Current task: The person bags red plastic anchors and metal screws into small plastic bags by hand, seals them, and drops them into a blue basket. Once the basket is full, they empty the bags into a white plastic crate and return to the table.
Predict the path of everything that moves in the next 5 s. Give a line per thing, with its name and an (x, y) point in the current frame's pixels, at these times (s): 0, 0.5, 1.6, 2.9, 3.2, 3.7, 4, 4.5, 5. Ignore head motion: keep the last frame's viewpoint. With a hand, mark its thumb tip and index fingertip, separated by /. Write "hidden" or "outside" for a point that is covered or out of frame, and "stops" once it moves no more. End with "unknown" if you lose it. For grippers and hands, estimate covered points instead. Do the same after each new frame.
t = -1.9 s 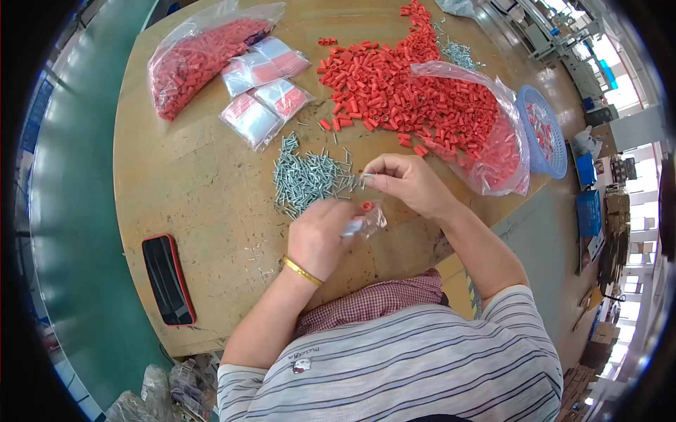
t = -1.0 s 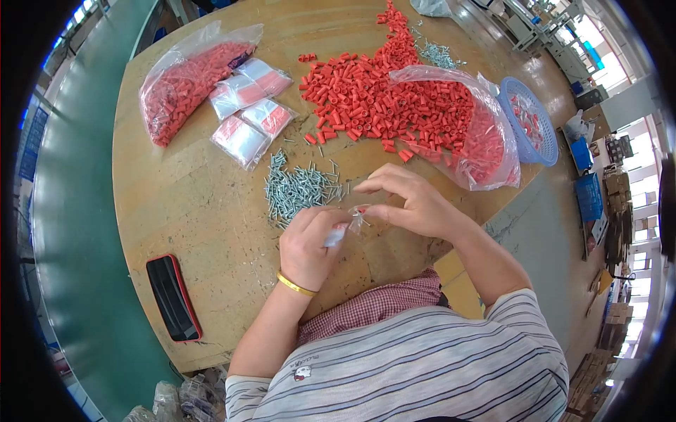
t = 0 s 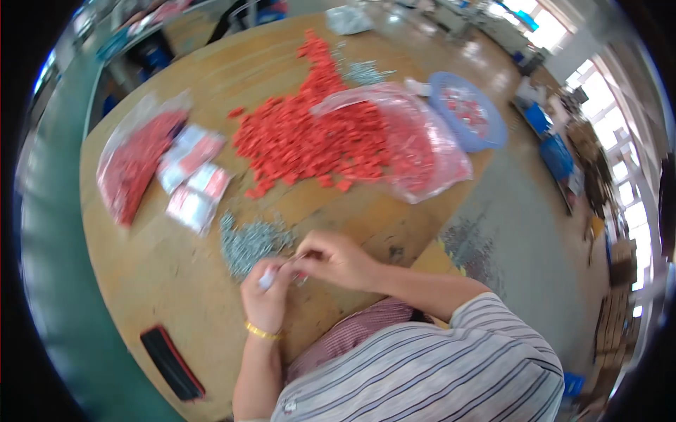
small clear zip bag: (299, 272) (477, 106) hidden hidden hidden hidden hidden hidden hidden
small clear zip bag: hidden hidden hidden (302, 263) (309, 275) (316, 249) (311, 269) (307, 262) (312, 267)
bunch of empty small zip bags: (267, 279) (288, 283) (287, 278) (281, 276) (287, 277) (280, 286) (294, 290) (291, 288) (279, 282)
left hand: (288, 265)/(289, 264) (299, 267)/(302, 254) (291, 262)/(291, 257) (297, 268)/(288, 265) (300, 271)/(297, 260) (292, 270)/(292, 265) (318, 280)/(303, 274) (304, 271)/(302, 268) (302, 270)/(298, 271)
right hand: (298, 263)/(301, 260) (476, 109)/(480, 106) (312, 268)/(313, 263) (308, 256)/(307, 258) (313, 264)/(314, 260) (330, 240)/(319, 242) (320, 256)/(312, 255) (320, 254)/(312, 255) (317, 263)/(318, 257)

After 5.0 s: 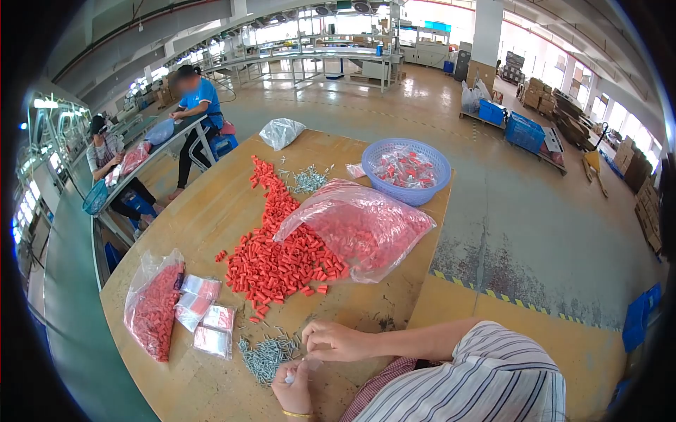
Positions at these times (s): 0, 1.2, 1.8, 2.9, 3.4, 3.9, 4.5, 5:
small clear zip bag: (311, 360) (297, 353) (303, 361) (303, 361) (307, 359) (311, 356) (315, 352) (306, 360)
bunch of empty small zip bags: (290, 377) (295, 373) (298, 374) (297, 373) (298, 374) (311, 375) stops
red plastic anchor: (322, 289) (322, 289) (322, 289) (322, 289) (322, 289) (322, 289) (314, 319) (306, 350)
right hand: (311, 356)/(311, 351) (304, 357)/(305, 352) (311, 360)/(310, 356) (310, 360)/(311, 356) (312, 355)/(312, 353) (312, 351)/(314, 350) (322, 294)/(320, 289) (308, 353)/(300, 350)

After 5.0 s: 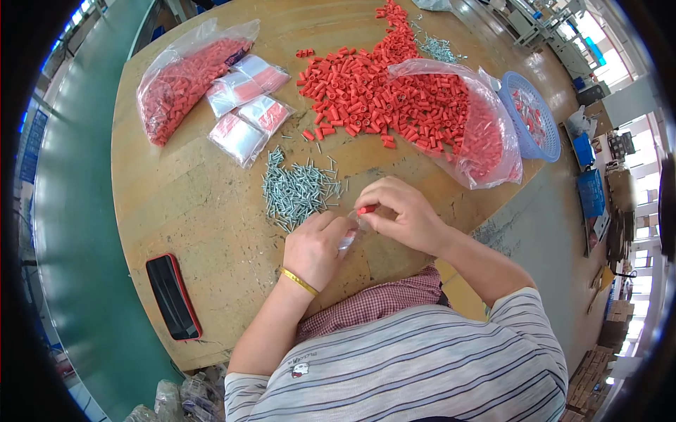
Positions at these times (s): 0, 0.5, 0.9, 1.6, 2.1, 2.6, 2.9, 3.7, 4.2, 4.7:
small clear zip bag: (356, 220) (359, 219) (372, 244) (368, 228) (362, 223) (351, 218) (357, 219) (350, 225) (528, 129) hidden
bunch of empty small zip bags: (345, 242) (346, 243) (356, 257) (350, 249) (342, 244) (337, 239) (328, 237) (310, 225) (331, 235) (340, 240)
red plastic anchor: (365, 209) (369, 229) (372, 243) (366, 229) (358, 224) (351, 214) (352, 217) (354, 227) hidden hidden
left hand: (348, 236)/(348, 229) (350, 236)/(352, 227) (361, 254)/(361, 248) (352, 244)/(356, 236) (348, 239)/(349, 230) (340, 234)/(341, 225) (340, 229)/(344, 214) (343, 216)/(343, 215) (352, 222)/(354, 214) (351, 217)/(354, 201)
right hand: (368, 214)/(362, 205) (371, 218)/(367, 211) (340, 209)/(329, 203) (358, 197)/(353, 189) (345, 180)/(346, 174) (364, 218)/(357, 208) (368, 214)/(362, 205) (355, 215)/(356, 213) (538, 126)/(537, 124) (364, 237)/(358, 224)

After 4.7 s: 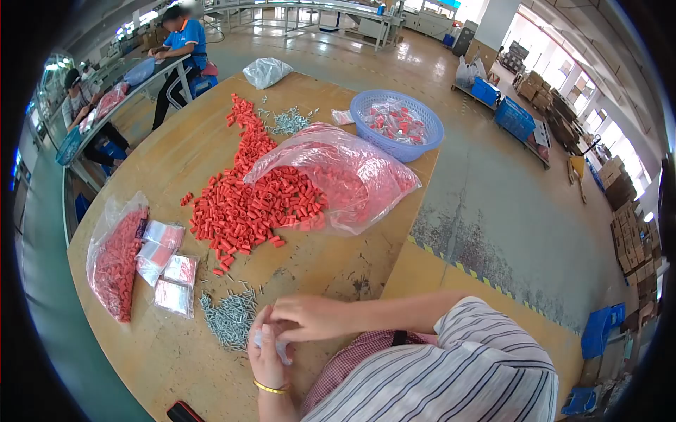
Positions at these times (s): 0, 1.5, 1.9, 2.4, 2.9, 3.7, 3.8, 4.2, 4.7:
bunch of empty small zip bags: (270, 343) (252, 338) (245, 340) (246, 338) (256, 339) (262, 339) (262, 337) (253, 337) (273, 338)
left hand: (264, 325)/(266, 308) (267, 325)/(265, 324) (256, 323)/(253, 320) (263, 325)/(262, 325) (271, 327)/(269, 329) (275, 326)/(266, 330) (276, 326)/(267, 327) (264, 327)/(260, 326) (278, 335)/(273, 324)
right hand: (281, 334)/(273, 326) (274, 305)/(268, 300) (277, 305)/(278, 304) (269, 302)/(269, 294) (271, 314)/(271, 310) (280, 320)/(277, 315) (281, 320)/(279, 315) (284, 322)/(284, 317) (287, 316)/(288, 313)

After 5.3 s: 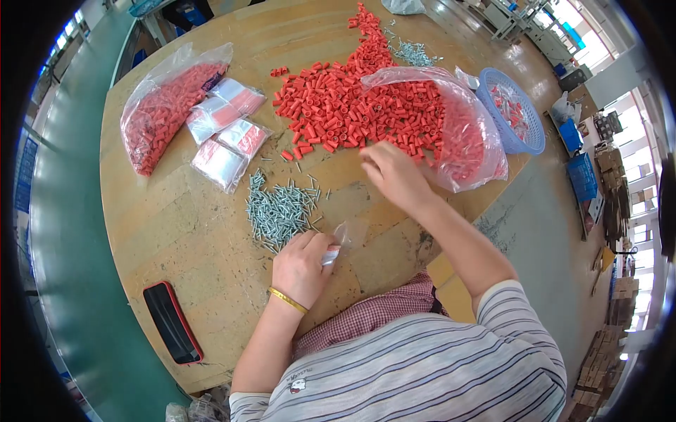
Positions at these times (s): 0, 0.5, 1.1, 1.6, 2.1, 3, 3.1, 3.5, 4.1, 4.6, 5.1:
small clear zip bag: (351, 233) (348, 232) (336, 236) (341, 235) (344, 236) (339, 241) (337, 239) (338, 238) (335, 241) (411, 161) hidden
bunch of empty small zip bags: (330, 255) (327, 253) (325, 252) (331, 257) (334, 258) (329, 258) (328, 258) (299, 246) (296, 246) (292, 241) (327, 267)
red plastic anchor: hidden hidden (328, 232) (337, 235) (341, 237) (341, 240) (341, 240) (341, 241) (338, 247) (429, 168) hidden
left hand: (330, 258)/(330, 245) (330, 253)/(326, 244) (325, 246)/(323, 241) (331, 252)/(330, 246) (336, 254)/(334, 246) (328, 252)/(327, 246) (329, 252)/(327, 245) (322, 237)/(319, 229) (325, 236)/(324, 234) (315, 232)/(321, 222) (331, 250)/(340, 252)
right hand: (364, 170)/(364, 159) (373, 151)/(370, 147) (344, 228)/(337, 221) (344, 221)/(339, 212) (320, 194)/(321, 191) (348, 238)/(341, 229) (347, 238)/(337, 227) (352, 228)/(349, 226) (339, 234)/(340, 231) (429, 155)/(431, 153) (483, 204)/(484, 204)

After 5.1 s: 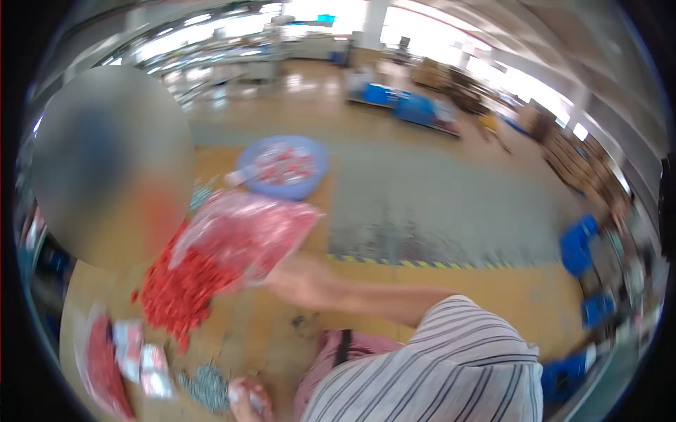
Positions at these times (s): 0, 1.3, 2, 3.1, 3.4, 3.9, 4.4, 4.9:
left hand: (237, 387)/(243, 383) (405, 286)/(402, 286) (394, 285)/(393, 285) (383, 284)/(383, 285) (384, 284)/(384, 285) (383, 285)/(383, 286) stops
right hand: (275, 286)/(279, 283) (372, 298)/(374, 290) (387, 296)/(388, 297) (380, 295)/(381, 297) (380, 294)/(380, 297) (375, 298)/(372, 297) (380, 294)/(383, 296) (384, 290)/(385, 293)

